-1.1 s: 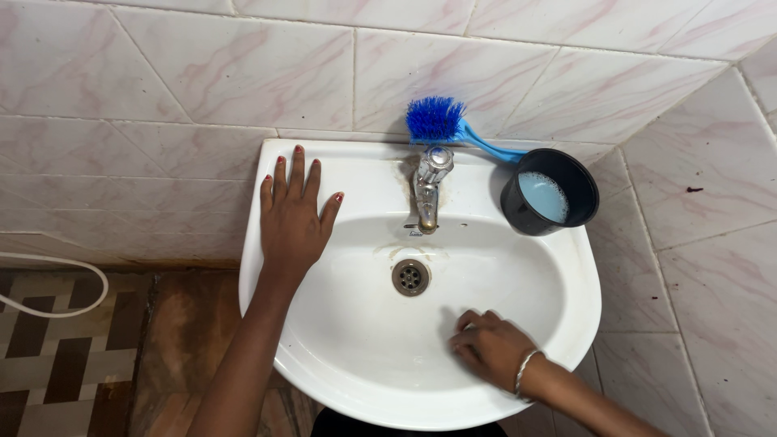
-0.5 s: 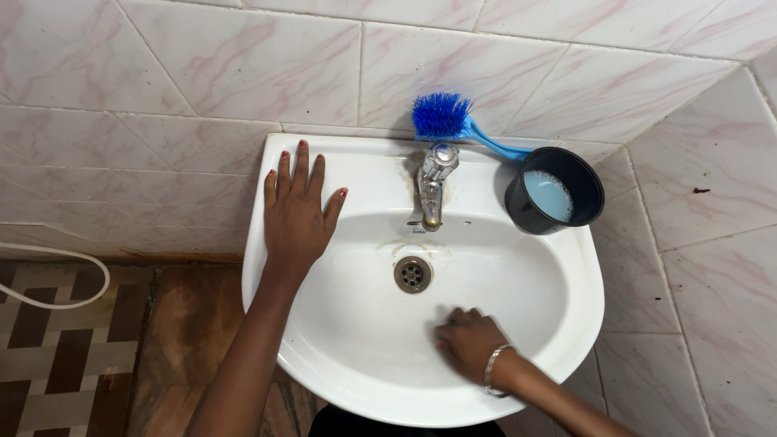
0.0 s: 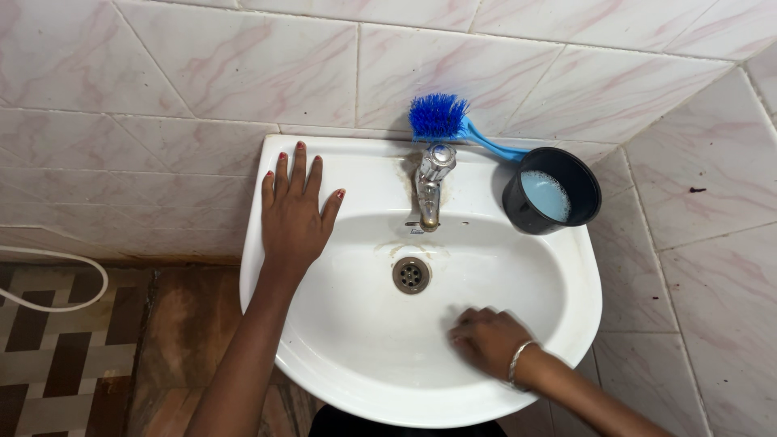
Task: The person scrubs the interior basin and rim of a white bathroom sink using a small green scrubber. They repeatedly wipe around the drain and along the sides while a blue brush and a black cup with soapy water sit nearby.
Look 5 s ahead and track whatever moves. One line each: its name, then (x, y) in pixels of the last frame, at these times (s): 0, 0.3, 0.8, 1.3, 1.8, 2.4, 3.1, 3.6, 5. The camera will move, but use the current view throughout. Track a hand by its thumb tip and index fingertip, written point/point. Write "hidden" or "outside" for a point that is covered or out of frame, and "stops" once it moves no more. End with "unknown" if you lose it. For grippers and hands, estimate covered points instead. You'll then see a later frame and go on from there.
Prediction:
small green scrubber: (463, 330) (478, 314) (500, 303) (338, 330) (478, 287) (464, 298) (363, 270) (506, 261) (514, 255)
right hand: (459, 345)/(455, 341) (475, 334)/(477, 328) (500, 329)/(492, 322) (353, 366)/(337, 339) (475, 315)/(473, 284) (462, 320)/(450, 299) (366, 295)/(345, 270) (501, 292)/(489, 263) (521, 279)/(513, 273)

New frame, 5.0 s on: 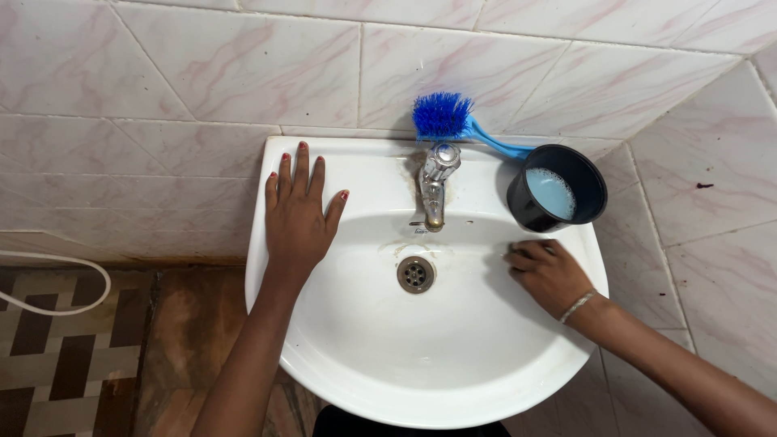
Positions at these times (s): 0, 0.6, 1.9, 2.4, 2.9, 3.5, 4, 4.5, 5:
small green scrubber: (518, 254) (549, 290) (501, 311) (482, 317) (450, 291) (492, 280) (448, 307) (413, 259) (440, 331)
right hand: (526, 277)/(518, 271) (555, 321)/(527, 298) (489, 364)/(486, 348) (518, 329)/(513, 317) (451, 326)/(443, 310) (512, 311)/(494, 292) (461, 328)/(451, 320) (441, 280)/(420, 263) (456, 349)/(419, 312)

